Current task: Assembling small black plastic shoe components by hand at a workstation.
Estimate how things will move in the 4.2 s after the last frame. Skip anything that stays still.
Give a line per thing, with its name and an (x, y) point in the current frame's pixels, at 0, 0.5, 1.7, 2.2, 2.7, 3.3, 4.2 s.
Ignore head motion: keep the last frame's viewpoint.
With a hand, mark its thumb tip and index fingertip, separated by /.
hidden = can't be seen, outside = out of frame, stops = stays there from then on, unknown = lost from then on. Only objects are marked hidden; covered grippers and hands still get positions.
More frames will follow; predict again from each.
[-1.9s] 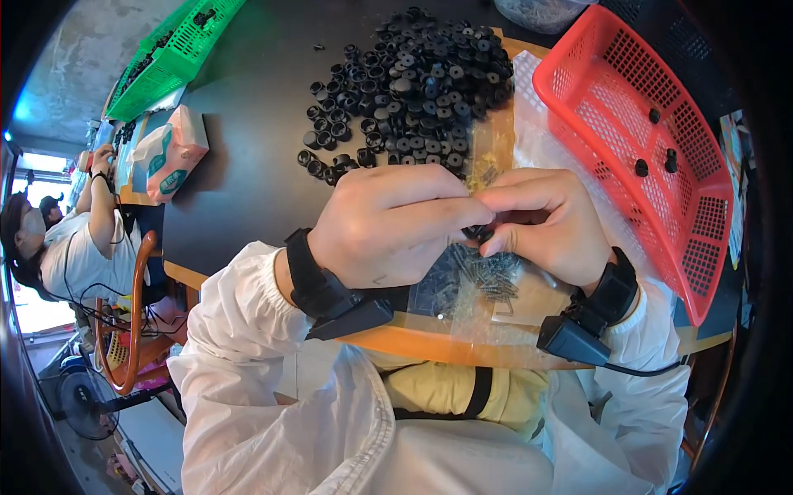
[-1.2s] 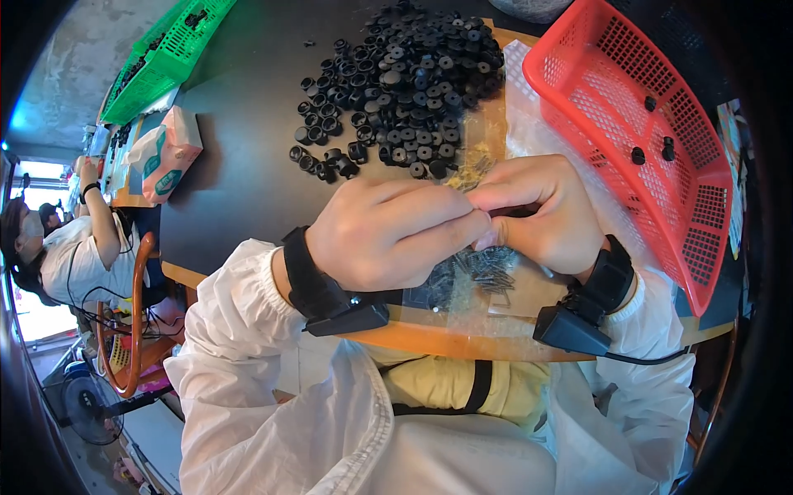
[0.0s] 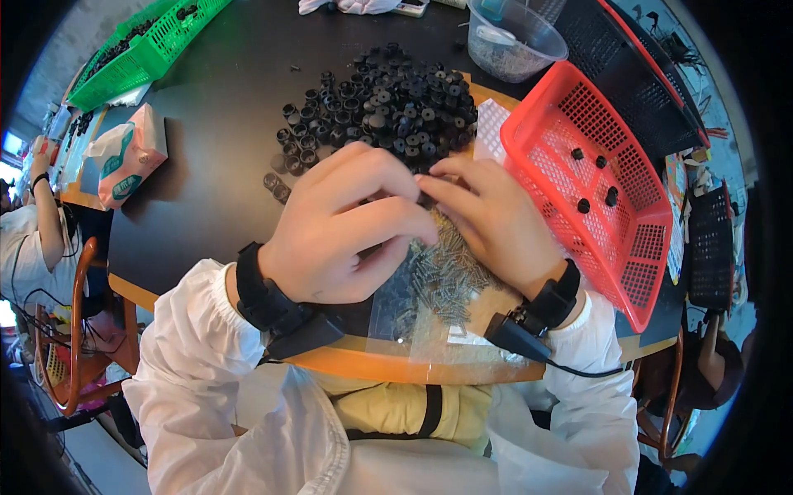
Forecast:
black plastic wheel: hidden (450, 189) (444, 221) (448, 216) (449, 235) (452, 215) (444, 223)
left hand: (406, 222)/(424, 229) (403, 256)/(413, 241) (415, 231)/(413, 220) (416, 223)/(430, 203) (421, 246)/(437, 225) (271, 216)/(248, 164) (330, 228)/(346, 189)
right hand: (452, 211)/(428, 182) (462, 203)/(458, 179) (446, 239)/(449, 208) (451, 235)/(453, 202) (449, 251)/(446, 218) (450, 233)/(447, 201) (444, 241)/(443, 203)

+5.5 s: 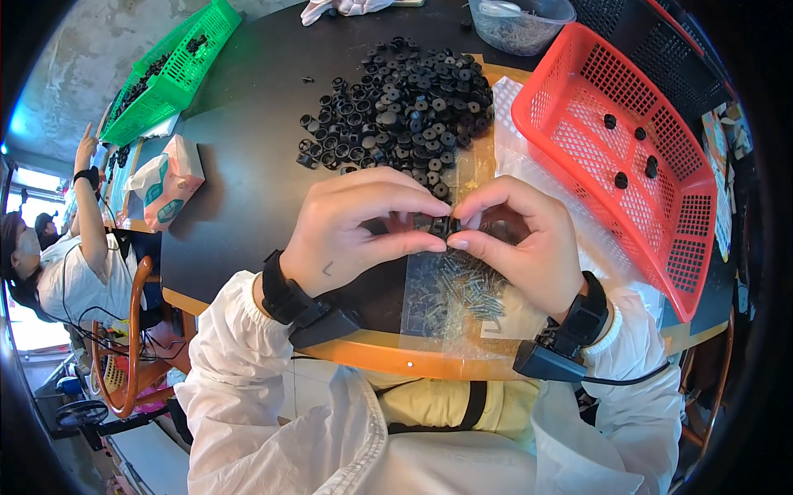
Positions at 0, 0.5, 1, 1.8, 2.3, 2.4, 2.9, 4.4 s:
black plastic wheel: (455, 226) (461, 230) (459, 227) (455, 272) (459, 268) (508, 213) (571, 75) (571, 75)
black plastic wheel: hidden hidden hidden hidden hidden hidden (435, 203) (474, 202)
left hand: (431, 250)/(438, 206) (438, 245)/(437, 211) (435, 242)/(436, 208) (430, 266)/(444, 257) (438, 279)/(455, 255) (438, 266)/(446, 230) (426, 285)/(438, 269) (434, 224)/(443, 193)
right hand: (455, 242)/(460, 214) (459, 242)/(467, 218) (460, 244)/(469, 217) (458, 280)/(445, 247) (473, 273)/(458, 242) (511, 223)/(510, 182) (472, 211)/(443, 182) (483, 223)/(475, 187)

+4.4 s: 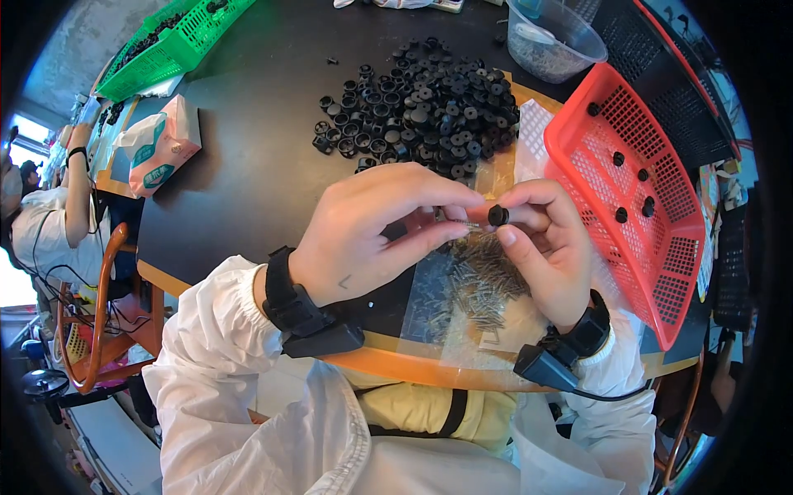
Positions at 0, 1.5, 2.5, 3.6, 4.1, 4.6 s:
black plastic wheel: (498, 215) (485, 219) (471, 224) (458, 236) (456, 241) (460, 248)
black plastic housing: hidden hidden (376, 187) (443, 232) (446, 237) (455, 243)
left hand: (454, 231)/(473, 201) (348, 160)/(336, 145) (367, 198)/(373, 173) (440, 264)/(438, 214) (446, 275)/(440, 219) (451, 284)/(441, 224)
right hand: (502, 237)/(500, 200) (489, 236)/(490, 206) (480, 241)/(481, 213) (469, 252)/(470, 223) (468, 252)/(469, 223) (472, 262)/(483, 235)

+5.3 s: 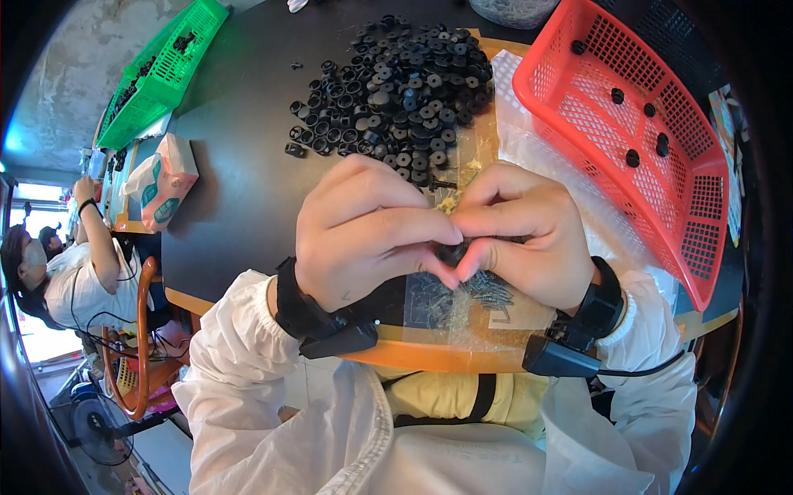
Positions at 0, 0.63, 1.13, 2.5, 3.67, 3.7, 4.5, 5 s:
black plastic wheel: (454, 254) (604, 93) (596, 59) stops
black plastic housing: hidden hidden hidden hidden (386, 210) (387, 205) (421, 208) hidden
left hand: (443, 270)/(451, 229) (429, 255)/(419, 224) (422, 246)/(423, 225) (337, 99)/(327, 72) (370, 232)/(386, 197) (376, 227)/(392, 190) (407, 216)/(418, 188) (414, 284)/(422, 268)
right hand: (459, 267)/(443, 234) (598, 133)/(584, 72) (467, 231)/(454, 201) (474, 216)/(469, 192) (467, 227)/(462, 197) (465, 229)/(461, 197) (472, 212)/(466, 175) (470, 211)/(465, 179)

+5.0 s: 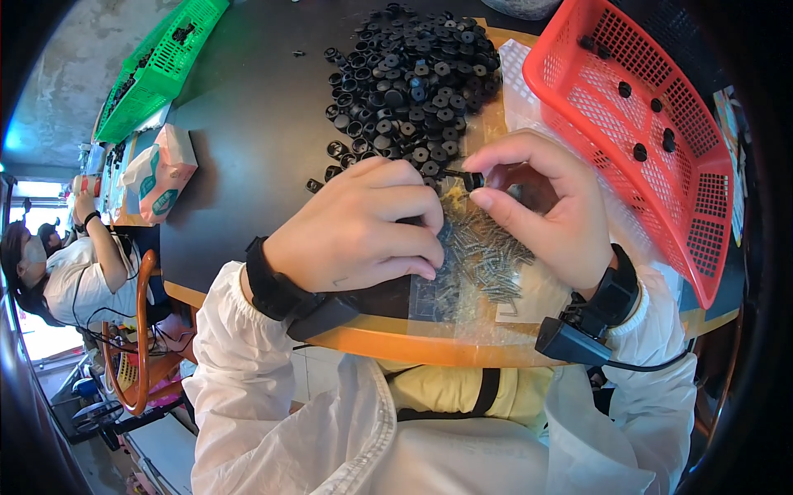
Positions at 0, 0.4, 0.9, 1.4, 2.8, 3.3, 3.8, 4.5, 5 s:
black plastic wheel: (473, 181) (475, 182) (462, 200) (459, 208) (467, 197) (468, 196) (468, 215) (464, 228) (466, 227)
black plastic housing: hidden hidden hidden hidden (439, 201) (442, 198) (450, 204) (453, 210) (449, 222)
left hand: (420, 276)/(429, 259) (425, 255)/(437, 242) (428, 219)/(432, 202) (427, 220)/(440, 203) (433, 217)/(438, 175) (430, 217)/(438, 174) (432, 220)/(447, 182) (440, 234)/(458, 187) (446, 253)/(450, 200)
right hand: (479, 201)/(475, 168) (481, 202)/(476, 166) (471, 219)/(463, 187) (466, 224)/(462, 195) (471, 216)/(473, 183) (473, 216)/(475, 183) (469, 231)/(476, 192) (462, 241)/(453, 161) (469, 241)/(463, 179)

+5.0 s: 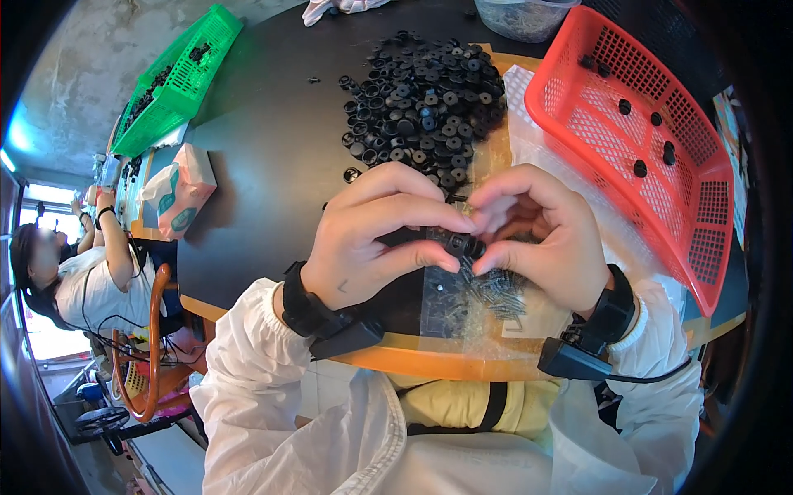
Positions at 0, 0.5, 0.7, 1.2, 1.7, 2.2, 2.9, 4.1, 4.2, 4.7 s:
black plastic wheel: (473, 249) (481, 239) (487, 257) (480, 284) (481, 292) (482, 287) (476, 280) (478, 272) (475, 281) (472, 269)
black plastic housing: (457, 244) (463, 248) (468, 253) (466, 274) (465, 283) (467, 285) (467, 278) (469, 270) hidden hidden
left hand: (455, 273)/(458, 224) (457, 277)/(457, 225) (459, 273)/(464, 230) (456, 293)/(463, 250) (457, 303)/(475, 268) (458, 309)/(474, 272) (453, 282)/(479, 261) (463, 263)/(481, 253) (465, 284)/(481, 265) (458, 257)/(470, 251)
right hand: (476, 261)/(470, 204) (481, 258)/(486, 221) (483, 277)/(491, 240) (479, 297)/(455, 221) (481, 295)/(454, 226) (483, 295)/(458, 235) (480, 287)/(455, 247) (482, 275)/(455, 247) (478, 283)/(448, 253) (477, 273)/(445, 250)

